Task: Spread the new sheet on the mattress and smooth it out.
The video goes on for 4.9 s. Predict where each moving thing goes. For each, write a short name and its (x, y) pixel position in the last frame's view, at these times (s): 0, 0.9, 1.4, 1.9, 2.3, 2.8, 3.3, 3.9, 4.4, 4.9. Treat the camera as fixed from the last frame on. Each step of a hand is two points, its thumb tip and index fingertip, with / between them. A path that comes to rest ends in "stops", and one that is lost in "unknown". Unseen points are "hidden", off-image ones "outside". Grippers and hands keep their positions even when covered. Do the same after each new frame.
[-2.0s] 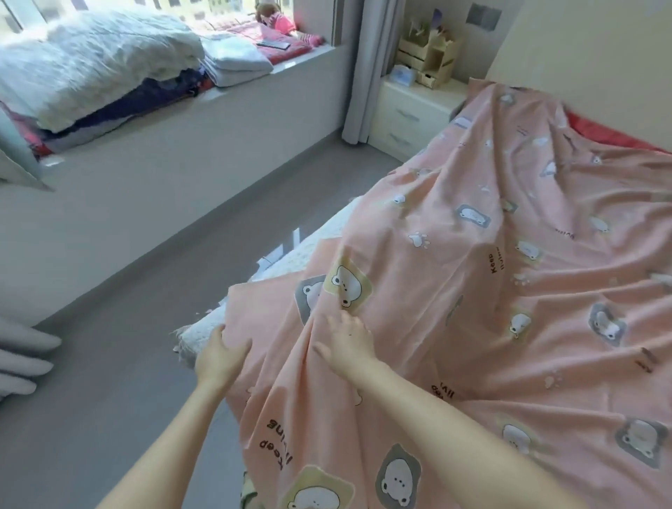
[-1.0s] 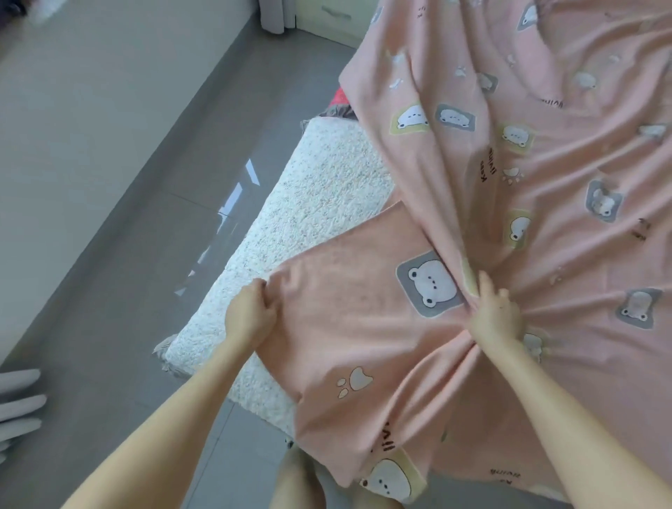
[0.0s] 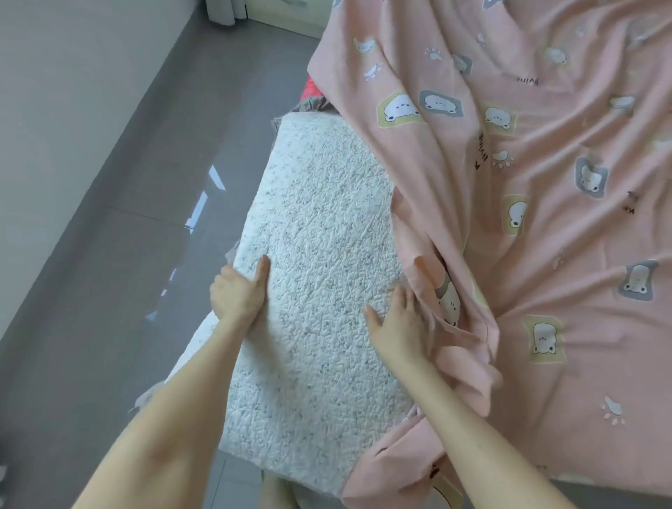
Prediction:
pink bear-print bed sheet: (525, 241) (525, 241) (525, 241) (525, 241) (525, 241) (429, 176) (486, 150) outside hidden hidden
white pillow with grey ruffle: (315, 299) (19, 315) (522, 316) outside (596, 382) stops
white pillow with grey ruffle: hidden (275, 255) (275, 255) (275, 255) (275, 255) (299, 258) (277, 285) outside (513, 290) outside
right hand: (367, 302)/(401, 279) (213, 132)/(181, 154) outside outside (441, 296)/(442, 282) (371, 307)/(379, 295) (362, 310)/(369, 302) (308, 264)/(302, 268) outside outside

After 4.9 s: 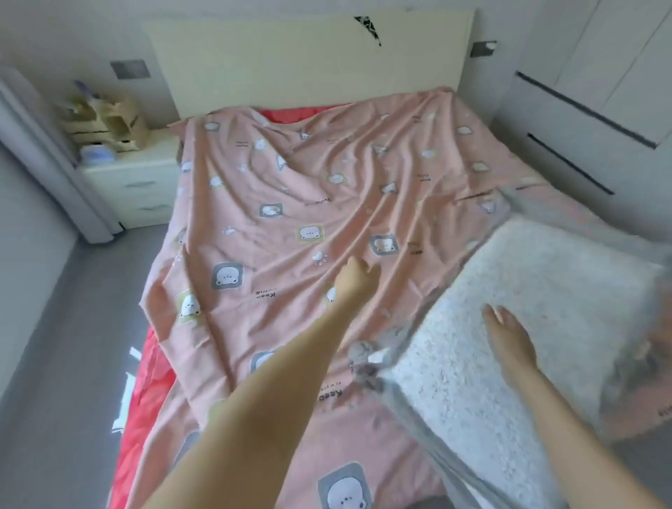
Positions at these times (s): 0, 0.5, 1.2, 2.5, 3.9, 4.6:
pink bear-print bed sheet: (326, 241) (237, 303) (37, 407) (106, 165) (212, 109) (205, 107)
white pillow with grey ruffle: (520, 346) (421, 365) (421, 365) hidden hidden hidden
left hand: (376, 264)/(369, 277) (52, 474)/(46, 479) outside outside (183, 114)/(182, 115) (195, 116)/(195, 116)
right hand: (486, 304)/(496, 305) (166, 436)/(184, 438) outside (96, 222)/(91, 225) (194, 162)/(198, 156) (193, 138)/(197, 142)

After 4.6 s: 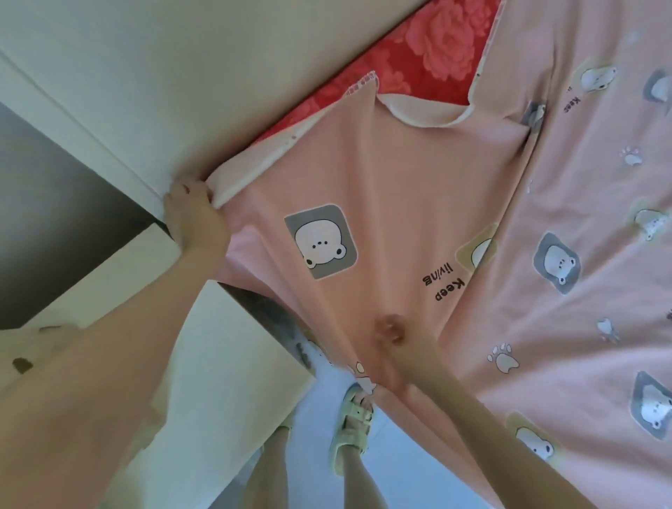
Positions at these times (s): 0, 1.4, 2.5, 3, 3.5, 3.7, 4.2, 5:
pink bear-print bed sheet: (494, 273) (358, 232) (340, 208) (444, 161) (433, 253) (416, 258) (396, 264) (430, 275)
left hand: (212, 202)/(204, 199) (115, 207)/(111, 206) (164, 234)/(168, 214) (207, 236)/(183, 235) (232, 252)/(261, 253) (237, 249)/(259, 262) (179, 229)/(210, 232) (206, 206)/(202, 210)
right hand: (375, 336)/(370, 328) (351, 107)/(350, 108) unknown

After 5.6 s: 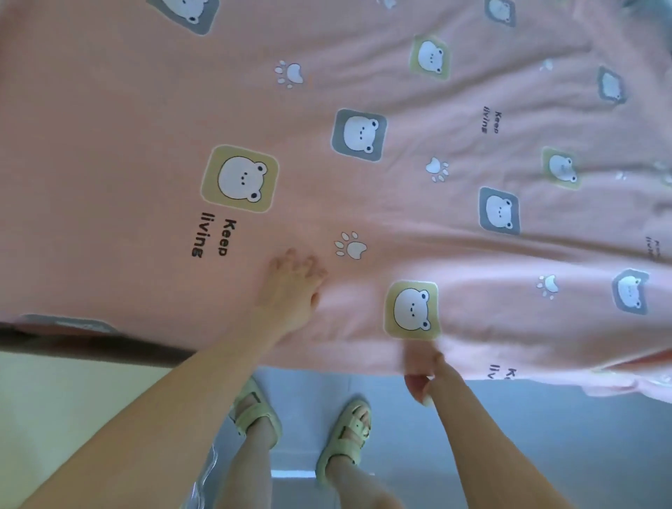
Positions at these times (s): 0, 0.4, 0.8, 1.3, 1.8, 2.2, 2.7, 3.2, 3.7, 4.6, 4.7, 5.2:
pink bear-print bed sheet: (378, 178) (477, 234) (561, 248) (587, 280) (580, 284) (515, 201) (515, 201) (191, 112) (145, 146) (125, 188) (127, 199) (128, 217)
left hand: (317, 287)/(324, 262) (367, 325)/(371, 298) (473, 329)/(475, 309) (505, 332)/(509, 314) (501, 336)/(509, 315) (384, 306)/(379, 281) (146, 240)/(125, 223) outside outside outside outside outside
right hand: (423, 352)/(416, 360) (431, 406)/(433, 412) (553, 391)/(535, 391) (580, 382)/(578, 386) (590, 432)/(585, 442) (521, 271)/(513, 277) (264, 146)/(267, 144) outside outside outside outside outside

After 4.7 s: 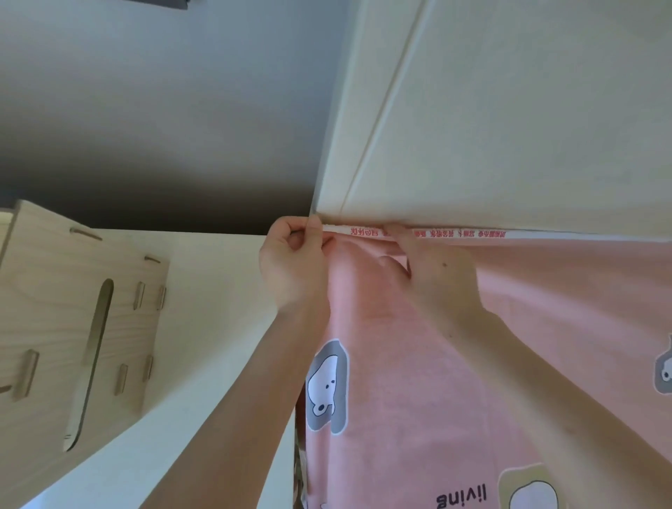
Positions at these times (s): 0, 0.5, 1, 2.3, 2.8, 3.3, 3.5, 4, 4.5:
pink bear-print bed sheet: (472, 388) (449, 383) (466, 376) (480, 367) (507, 380) (542, 396) (557, 404) (505, 380) (490, 354)
left hand: (312, 221)/(317, 227) (322, 231)/(327, 234) (337, 272)/(346, 255) (357, 262)/(396, 276) unknown
right hand: (384, 259)/(389, 236) (405, 235)/(406, 229) (352, 274)/(344, 250) (384, 242)/(373, 262) unknown

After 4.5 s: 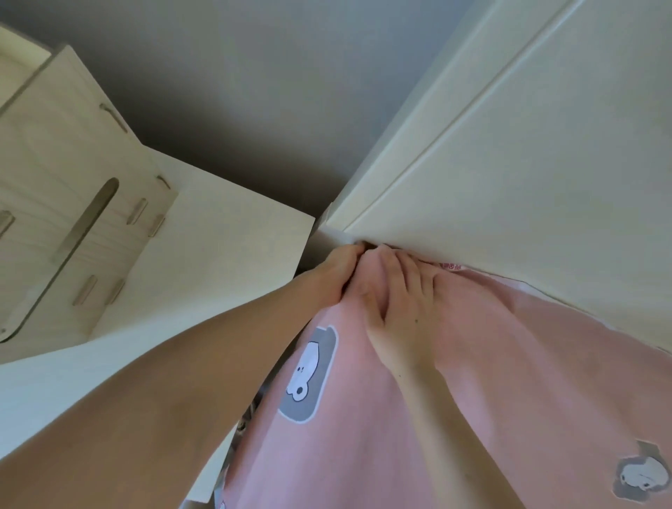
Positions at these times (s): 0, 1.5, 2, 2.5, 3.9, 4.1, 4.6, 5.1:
pink bear-print bed sheet: (462, 399) (387, 422) (398, 419) (398, 418) outside outside outside outside
left hand: (367, 247)/(381, 260) (298, 328)/(323, 359) (290, 341)/(310, 342) (304, 319)/(327, 333) outside outside outside unknown

